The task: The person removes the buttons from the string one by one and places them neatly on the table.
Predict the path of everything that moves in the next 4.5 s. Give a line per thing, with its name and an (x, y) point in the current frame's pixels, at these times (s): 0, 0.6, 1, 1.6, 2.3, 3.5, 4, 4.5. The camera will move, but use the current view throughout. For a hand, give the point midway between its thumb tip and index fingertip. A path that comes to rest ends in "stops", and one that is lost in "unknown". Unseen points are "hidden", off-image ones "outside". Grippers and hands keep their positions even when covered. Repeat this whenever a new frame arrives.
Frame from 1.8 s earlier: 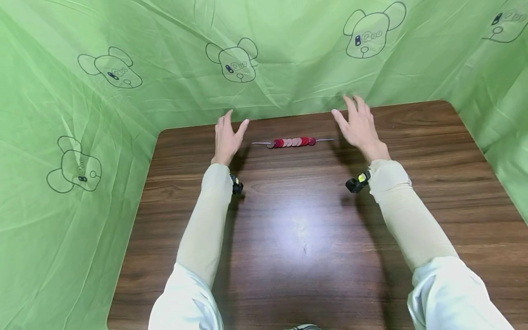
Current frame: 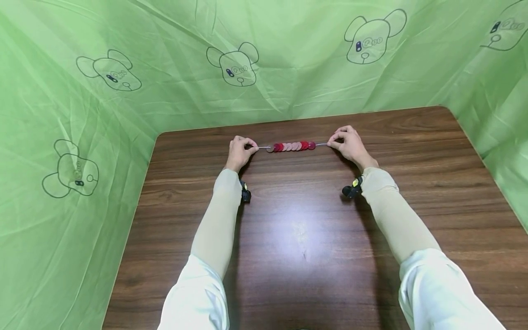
right hand: (330, 143) (336, 140) (336, 135) (336, 137) (333, 141) (313, 141) stops

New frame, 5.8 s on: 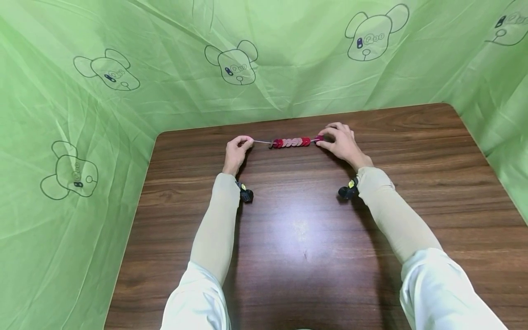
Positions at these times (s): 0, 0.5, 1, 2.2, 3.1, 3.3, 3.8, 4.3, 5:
dark maroon button: (319, 138) (325, 137) (330, 137) (336, 137) (311, 147) (304, 150) (291, 159) (284, 168) (280, 171)
right hand: (318, 139) (324, 138) (330, 137) (335, 137) (309, 148) (302, 151) (290, 160) (282, 168) (278, 172)

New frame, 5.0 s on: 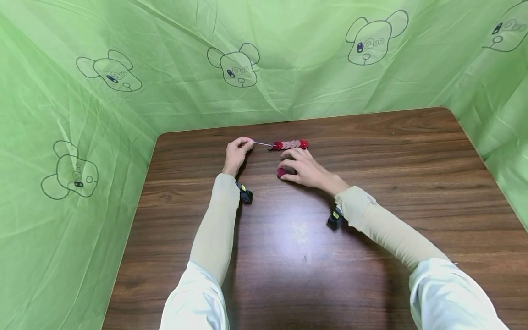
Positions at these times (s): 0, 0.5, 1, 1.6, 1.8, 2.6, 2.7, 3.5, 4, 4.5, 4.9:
red button: (305, 145) (305, 145) (305, 145) (305, 145) (305, 145) (305, 143) (306, 142) (317, 141) (323, 139) (329, 139) (332, 138)
right hand: (279, 173) (276, 174) (275, 174) (292, 149) (299, 144) (303, 143) (304, 143) (316, 140) (322, 139) (327, 139) (332, 139)

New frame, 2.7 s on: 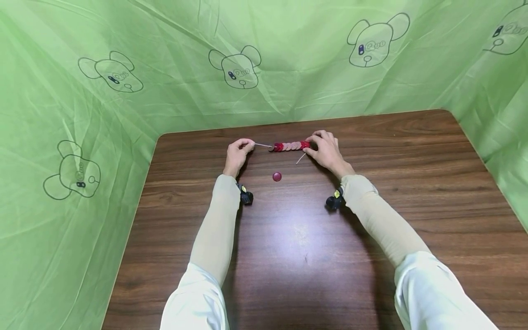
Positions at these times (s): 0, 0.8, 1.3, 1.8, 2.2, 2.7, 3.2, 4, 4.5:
red button: (307, 144) (318, 142) (324, 141) (329, 141) (333, 140) (336, 140) (339, 139) (347, 135) (334, 135)
right hand: (305, 145) (316, 142) (323, 141) (328, 140) (333, 140) (336, 140) (340, 139) (347, 134) (333, 136)

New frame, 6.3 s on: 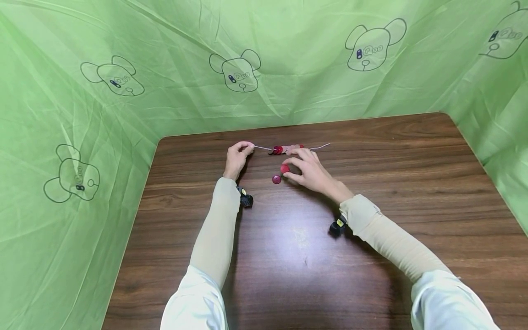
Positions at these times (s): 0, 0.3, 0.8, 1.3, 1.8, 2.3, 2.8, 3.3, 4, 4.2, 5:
red button: (285, 169) (281, 178) (276, 188) stops
right hand: (283, 170) (278, 178) (273, 189) (273, 190) (273, 189) (274, 185) (283, 166) (294, 152) (300, 148) stops

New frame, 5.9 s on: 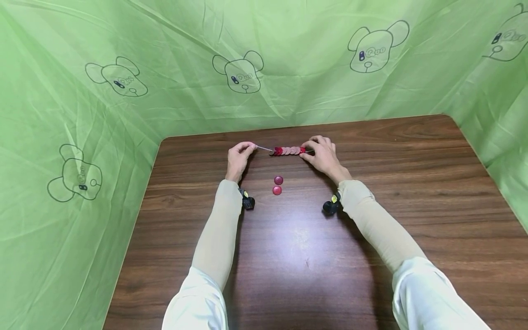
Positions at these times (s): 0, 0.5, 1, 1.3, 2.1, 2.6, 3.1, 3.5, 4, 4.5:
red button: (303, 149) (306, 149) (311, 149) (315, 148) (324, 147) (329, 146) (334, 146) (336, 146) (334, 146) (326, 146)
right hand: (301, 151) (304, 150) (310, 150) (314, 149) (323, 148) (330, 147) (334, 146) (336, 146) (335, 146) (326, 147)

